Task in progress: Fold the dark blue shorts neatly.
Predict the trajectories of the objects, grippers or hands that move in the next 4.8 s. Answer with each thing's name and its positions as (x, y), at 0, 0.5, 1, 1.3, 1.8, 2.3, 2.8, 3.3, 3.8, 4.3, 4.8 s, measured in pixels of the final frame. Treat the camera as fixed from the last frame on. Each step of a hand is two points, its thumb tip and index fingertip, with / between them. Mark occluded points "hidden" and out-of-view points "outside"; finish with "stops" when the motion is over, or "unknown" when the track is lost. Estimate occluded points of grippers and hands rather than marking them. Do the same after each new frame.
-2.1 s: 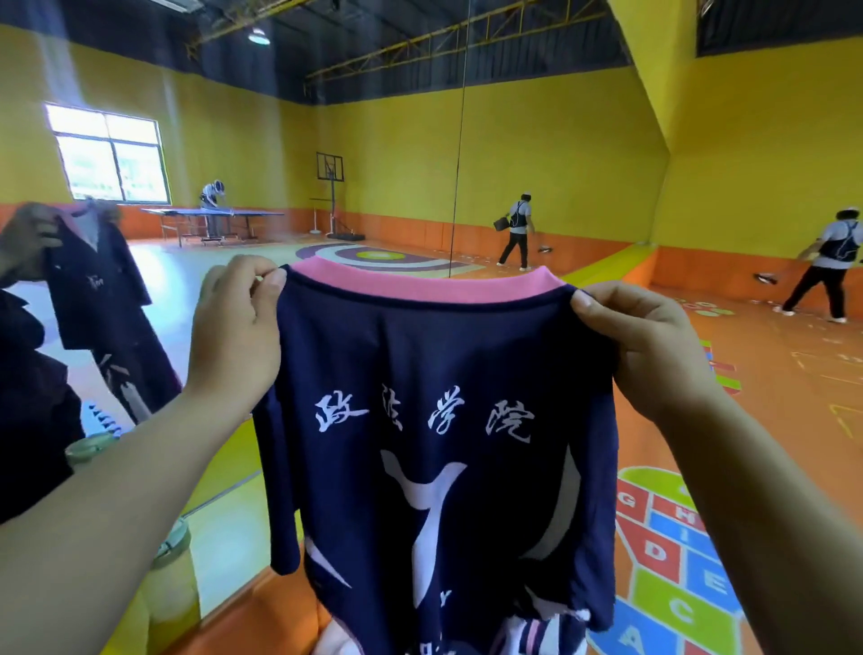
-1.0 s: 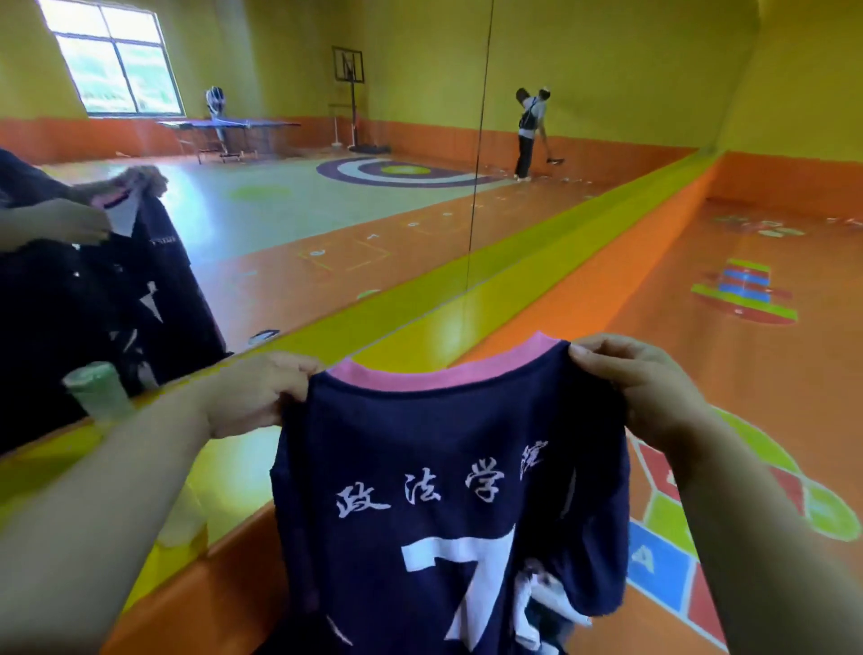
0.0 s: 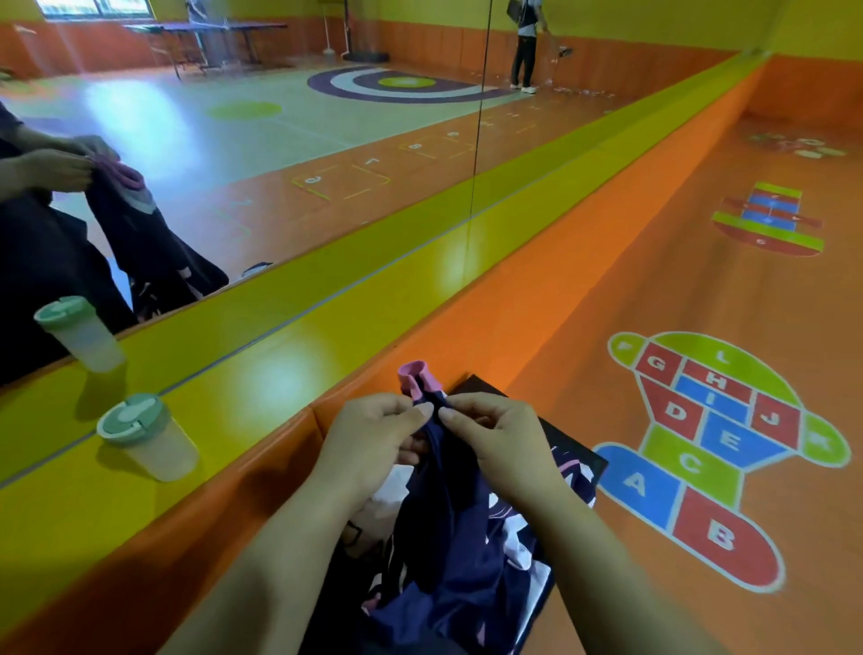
navy volleyball jersey with pink collar: (448, 527) (460, 546) (472, 530) (445, 481) (413, 428) (485, 391) (549, 478) (517, 449) (588, 258) (510, 496) (471, 599)
left hand: (427, 406)/(431, 427) (444, 423)/(435, 415) (448, 352)/(440, 360) (457, 273)/(467, 278) (388, 152)/(401, 130) (265, 58)/(284, 66) (416, 83)/(342, 84) (454, 228)/(443, 213) (520, 108)/(525, 63) (405, 540)/(434, 544) outside
right hand: (441, 412)/(428, 407) (464, 431)/(435, 415) (470, 454)/(488, 418) (448, 471)/(476, 426) (491, 408)/(511, 420) (687, 195)/(711, 158) outside (742, 357)/(732, 358) (833, 202)/(802, 194) (634, 567)/(618, 553) outside

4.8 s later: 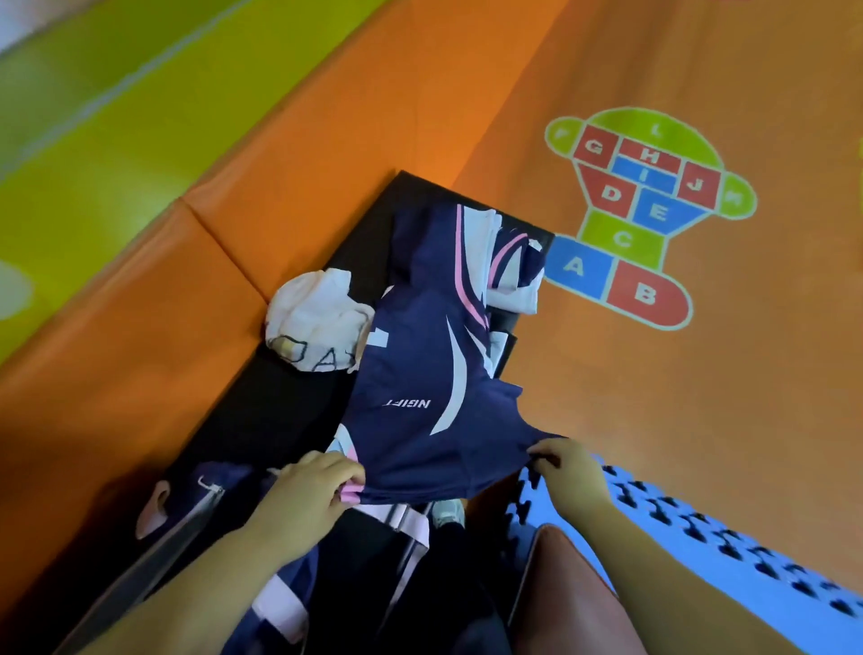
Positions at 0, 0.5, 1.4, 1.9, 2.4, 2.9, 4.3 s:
navy volleyball jersey with pink collar: (431, 365) (410, 362) (404, 350) (409, 372) (421, 328) (421, 292) (429, 300)
left hand: (347, 499)/(365, 485) (341, 521)/(362, 513) (330, 474)/(361, 452) (364, 504)/(381, 480) (362, 411)/(366, 405) (397, 241)/(409, 234) (372, 342)/(368, 344)
right hand: (543, 458)/(529, 451) (440, 449)/(406, 446) (451, 474)/(424, 449) (467, 515)/(443, 491) (474, 429)/(456, 427) (484, 261)/(476, 265) (465, 362)/(470, 366)

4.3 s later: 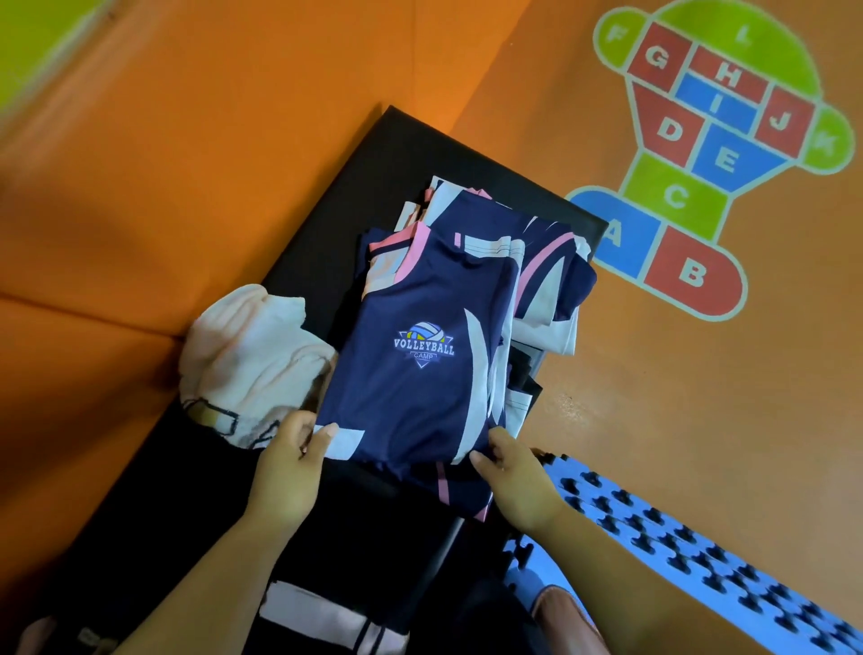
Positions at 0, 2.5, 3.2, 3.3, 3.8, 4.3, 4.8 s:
navy volleyball jersey with pink collar: (421, 354) (457, 392) (439, 448) (436, 440) (447, 427) (442, 428) (444, 438)
left hand: (332, 425)/(325, 434) (287, 491)/(299, 506) (321, 519)/(325, 523) (336, 468)/(346, 469) (374, 383)/(379, 361) (380, 445)/(343, 423) (386, 452)/(369, 452)
right hand: (470, 455)/(476, 461) (594, 579)/(592, 576) (513, 566)/(502, 545) (525, 521)/(515, 498) (552, 403)/(552, 390) (497, 467)/(533, 445) (502, 472)/(524, 490)

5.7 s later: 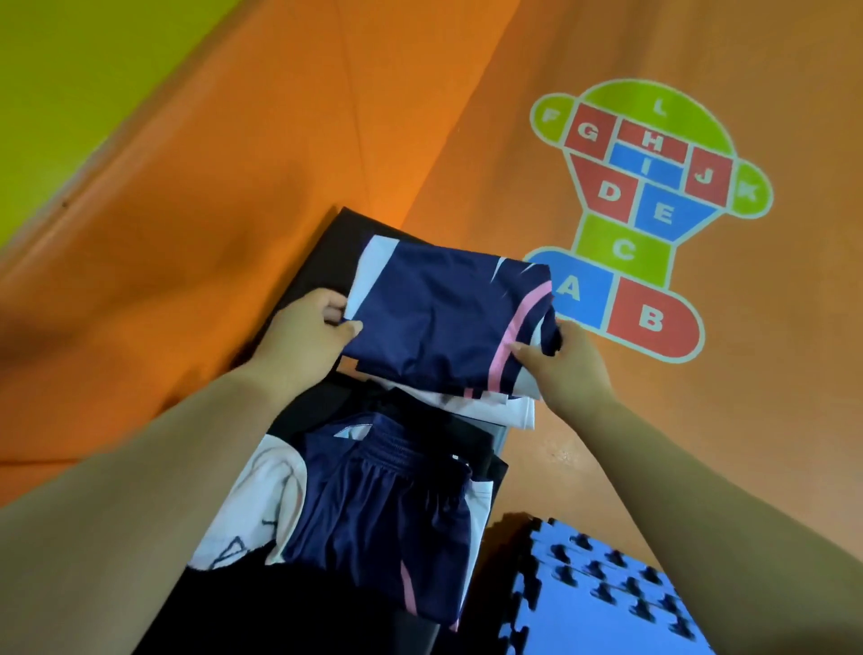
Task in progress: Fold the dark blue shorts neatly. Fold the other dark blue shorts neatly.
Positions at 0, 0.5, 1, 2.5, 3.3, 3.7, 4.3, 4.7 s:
navy volleyball jersey with pink collar: (445, 319) (448, 347) stops
left hand: (358, 319)/(349, 300) (295, 482)/(294, 476) outside outside outside unknown
right hand: (514, 341)/(531, 338) (475, 423)/(492, 405) outside/(243, 633) outside outside unknown

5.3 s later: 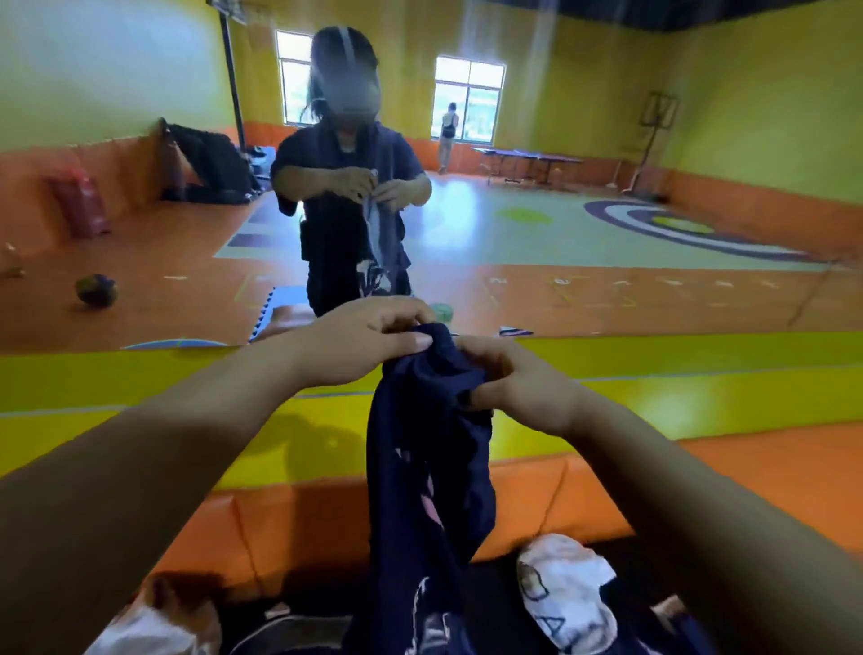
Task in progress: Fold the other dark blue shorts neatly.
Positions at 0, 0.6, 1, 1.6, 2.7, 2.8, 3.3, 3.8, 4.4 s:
dark blue shorts with pink and white trim: (425, 479) (503, 467) (550, 459) (518, 498) (504, 480) (505, 483) (470, 509) (518, 518) (540, 473)
left hand: (436, 339)/(435, 345) (489, 363)/(488, 326) (482, 362)/(470, 339) (466, 371)/(470, 349) (435, 389)/(420, 354) (440, 392)/(432, 365) (540, 357)/(500, 347) (438, 439)/(432, 411) (495, 362)/(449, 348)
right hand: (465, 407)/(424, 372) (604, 452)/(619, 424) (695, 396)/(699, 394) (691, 429)/(680, 436) (678, 417)/(666, 425) (683, 411)/(656, 415) (519, 488)/(505, 452) (650, 406)/(638, 420) (719, 434)/(728, 441)

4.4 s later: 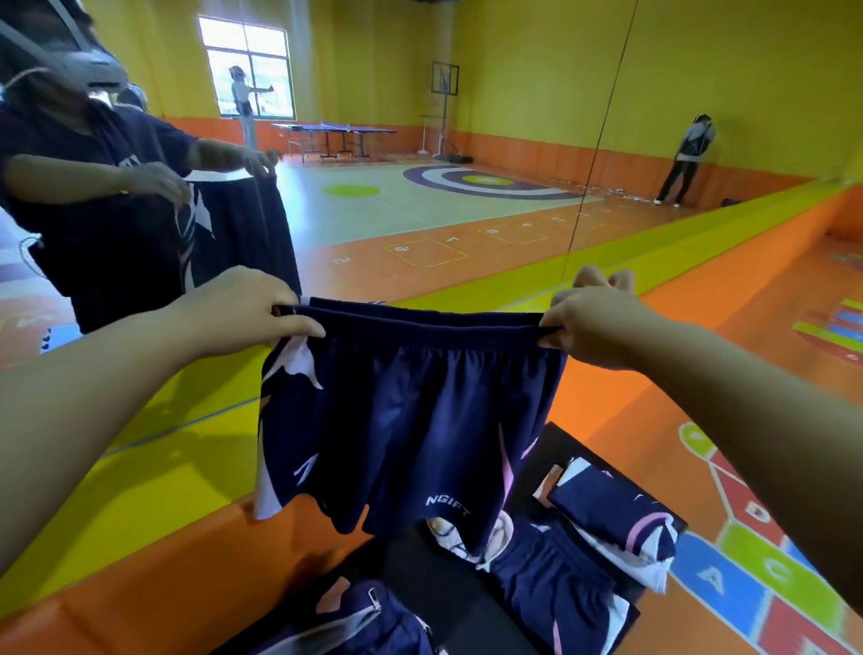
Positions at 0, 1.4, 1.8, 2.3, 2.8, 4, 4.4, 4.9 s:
dark blue shorts with pink and white trim: (405, 419) (412, 400) (426, 445) (437, 457) (425, 381) (481, 391) (478, 404) (444, 432)
left hand: (335, 328)/(286, 330) (317, 263)/(305, 246) (358, 314)/(326, 326) (360, 349)/(351, 333) (287, 296)/(310, 286) (461, 250)/(453, 244) (456, 391)/(463, 333) (431, 354)/(417, 348)
right hand: (534, 335)/(541, 339) (546, 280)/(551, 266) (522, 327)/(526, 332) (513, 345)/(507, 321) (561, 316)/(551, 300) (489, 265)/(504, 252) (498, 277)/(513, 267) (492, 313)/(497, 295)

